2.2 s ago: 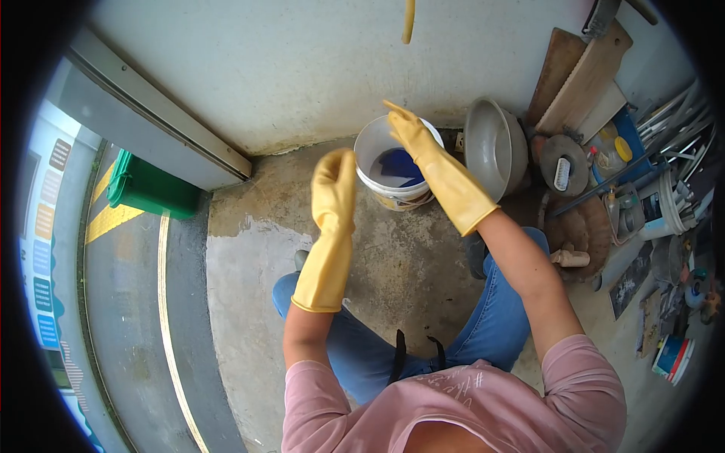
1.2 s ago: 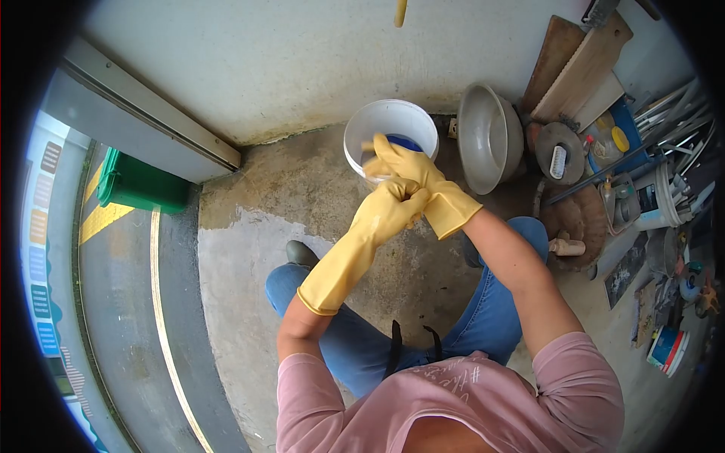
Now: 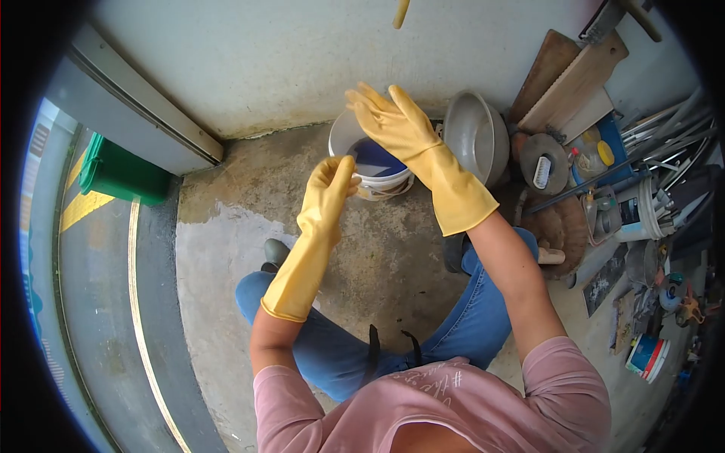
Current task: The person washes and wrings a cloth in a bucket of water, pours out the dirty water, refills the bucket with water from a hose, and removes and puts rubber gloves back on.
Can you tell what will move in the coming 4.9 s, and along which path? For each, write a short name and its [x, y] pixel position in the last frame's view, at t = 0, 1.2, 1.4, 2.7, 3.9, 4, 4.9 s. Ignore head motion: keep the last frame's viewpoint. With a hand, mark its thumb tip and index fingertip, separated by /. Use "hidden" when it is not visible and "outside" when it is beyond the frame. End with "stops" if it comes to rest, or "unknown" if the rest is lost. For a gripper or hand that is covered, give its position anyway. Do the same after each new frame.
yellow rubber glove: [428, 159] [429, 172] [458, 146] [419, 154] [418, 186] [419, 178] [421, 194]
left hand: [350, 159]/[352, 161] [352, 165]/[356, 163] [350, 172]/[353, 165] [421, 201]/[416, 206] [322, 141]/[322, 137] [328, 142]/[322, 135] [424, 211]/[420, 226]
right hand: [395, 90]/[352, 99] [394, 93]/[355, 94] [408, 100]/[380, 78] [362, 114]/[342, 101] [355, 126]/[319, 148] [363, 136]/[332, 139] [377, 170]/[347, 169]

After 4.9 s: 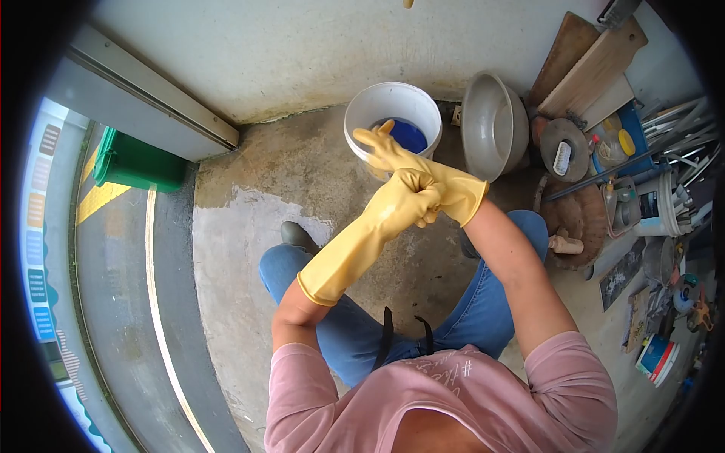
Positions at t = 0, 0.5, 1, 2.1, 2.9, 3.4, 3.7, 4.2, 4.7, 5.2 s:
yellow rubber glove: [436, 177] [419, 169] [423, 175] [406, 189] [438, 143] [418, 149] [410, 156] [406, 180] [403, 188] [394, 151]
left hand: [438, 194]/[434, 209] [449, 197]/[436, 217] [431, 207]/[426, 221] [426, 207]/[424, 220] [430, 181]/[429, 198] [427, 185]/[421, 208] [405, 163]/[402, 189] [424, 195]/[418, 220] [422, 208]/[416, 231] [391, 184]/[395, 168]
right hand: [391, 151]/[360, 151] [376, 137]/[364, 146] [368, 142]/[373, 140] [357, 170]/[349, 154] [388, 104]/[370, 75] [386, 80]/[352, 84] [356, 109]/[361, 93] [373, 131]/[364, 150] [376, 140]/[357, 139] [345, 76]/[308, 86]

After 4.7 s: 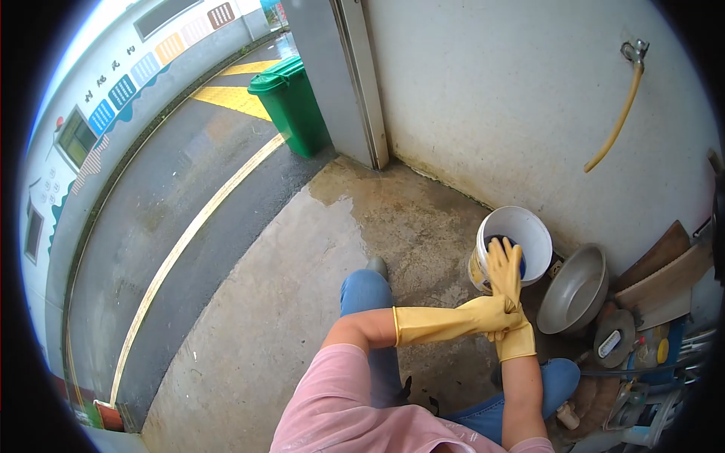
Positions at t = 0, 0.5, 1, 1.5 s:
yellow rubber glove: [510, 297] [533, 269] [534, 254] [539, 259]
left hand: [521, 316]/[505, 330] [521, 288]/[521, 280] [517, 297]/[514, 298] [519, 304]/[524, 304]
right hand: [510, 251]/[495, 241] [538, 201]/[512, 188] [548, 195]/[532, 169] [561, 197]/[541, 175]

